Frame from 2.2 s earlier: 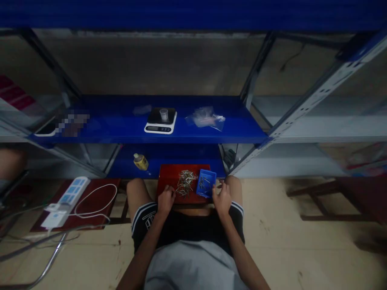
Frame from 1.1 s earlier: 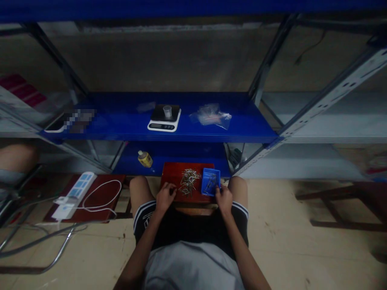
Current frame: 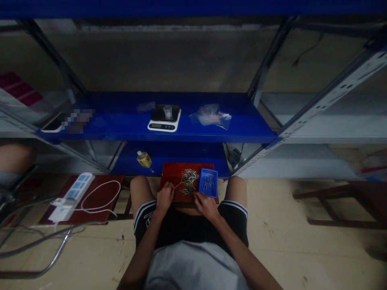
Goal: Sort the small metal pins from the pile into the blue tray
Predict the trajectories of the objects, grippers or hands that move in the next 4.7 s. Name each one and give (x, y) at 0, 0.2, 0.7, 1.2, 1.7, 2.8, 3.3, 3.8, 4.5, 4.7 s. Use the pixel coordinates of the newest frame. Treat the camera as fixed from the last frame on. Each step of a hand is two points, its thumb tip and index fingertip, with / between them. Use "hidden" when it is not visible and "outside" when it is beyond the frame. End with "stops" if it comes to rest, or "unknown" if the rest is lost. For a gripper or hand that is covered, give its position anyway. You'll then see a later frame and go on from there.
small metal pin: (177, 186) (173, 182) (189, 180) hidden hidden hidden hidden hidden hidden hidden
small metal pin: hidden hidden hidden hidden hidden (179, 192) (180, 183) (196, 178) hidden hidden
left hand: (172, 188)/(174, 190) (170, 186)/(171, 187) (189, 181)/(190, 180) (178, 193)/(181, 187) (179, 192)/(180, 191) (176, 193)/(177, 194) (176, 186)/(176, 188) (195, 181)/(198, 176) (193, 151)/(198, 144) (230, 125)/(235, 116)
right hand: (196, 197)/(192, 195) (200, 193)/(196, 190) (226, 186)/(224, 184) (202, 194)/(198, 190) (189, 201)/(187, 192) (187, 196)/(185, 192) (186, 196)/(185, 191) (185, 199)/(183, 193) (318, 168)/(301, 161) (236, 123)/(227, 112)

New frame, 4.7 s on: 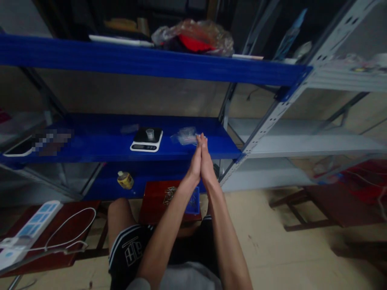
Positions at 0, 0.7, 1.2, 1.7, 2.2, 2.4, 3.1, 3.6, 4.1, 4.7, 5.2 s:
small metal pin: hidden hidden hidden hidden (165, 207) (180, 196) hidden hidden hidden hidden hidden
small metal pin: hidden hidden hidden hidden hidden hidden (164, 201) (165, 203) (176, 198) hidden hidden
left hand: (202, 146)/(206, 138) (163, 164)/(178, 148) (147, 194)/(155, 190) (166, 216)/(162, 213) (163, 209)/(163, 212) (180, 198)/(180, 198) (161, 205)/(162, 201) (161, 205)/(163, 205) (174, 199)/(175, 199) (155, 202)/(156, 203) (160, 198)/(161, 199)
right hand: (204, 144)/(199, 136) (219, 165)/(202, 148) (215, 183)/(200, 177) (200, 202)/(203, 196) (197, 204)/(198, 199) (197, 203)/(198, 198) (203, 199)/(199, 198) (200, 200)/(199, 198) (198, 202)/(198, 198) stops

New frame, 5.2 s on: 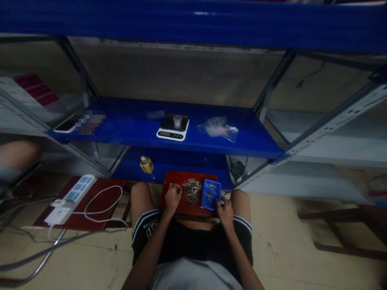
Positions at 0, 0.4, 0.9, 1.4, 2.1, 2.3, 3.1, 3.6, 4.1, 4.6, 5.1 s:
small metal pin: hidden hidden hidden hidden hidden hidden hidden hidden (177, 186) (197, 190) hidden
left hand: (179, 189)/(180, 189) (182, 191)/(181, 191) (181, 191)/(182, 190) (176, 190)/(176, 191) (185, 191)/(187, 189) (176, 189)/(177, 189) (197, 188)/(197, 187) (175, 187)/(175, 188) (176, 186)/(177, 187) (195, 191)/(197, 189) (182, 199)/(184, 195)

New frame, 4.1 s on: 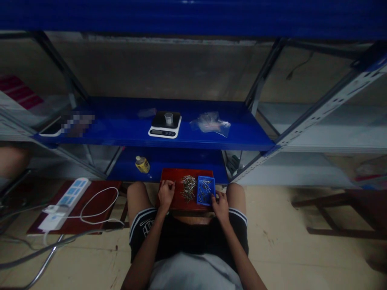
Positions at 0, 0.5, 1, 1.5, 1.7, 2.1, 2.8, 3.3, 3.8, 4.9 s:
small metal pin: (174, 184) (192, 186) hidden hidden hidden hidden hidden hidden hidden hidden
small metal pin: hidden hidden hidden (182, 193) (181, 192) (179, 186) hidden hidden hidden hidden
left hand: (172, 184)/(173, 185) (191, 187)/(193, 185) (179, 196)/(181, 191) (178, 195)/(180, 194) (177, 194)/(178, 195) (176, 189)/(177, 190) (175, 196)/(177, 194) (180, 199)/(182, 196) (175, 197)/(176, 198) (179, 198)/(179, 197)

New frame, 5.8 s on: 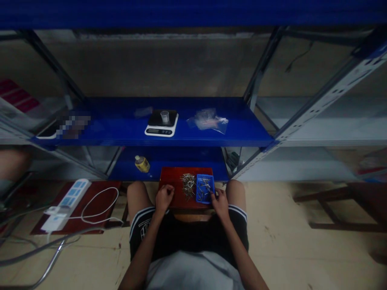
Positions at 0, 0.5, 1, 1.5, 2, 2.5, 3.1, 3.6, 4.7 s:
small metal pin: hidden hidden (182, 192) (181, 193) (182, 191) (201, 186) hidden hidden hidden
small metal pin: hidden hidden hidden hidden hidden hidden hidden (182, 195) (198, 187)
left hand: (172, 189)/(174, 190) (182, 194)/(183, 191) (179, 193)/(179, 192) (179, 194)/(179, 194) (178, 192)/(179, 194) (201, 187)/(201, 185) (183, 199)/(180, 197) (181, 197)/(179, 195) (196, 187)/(196, 188)

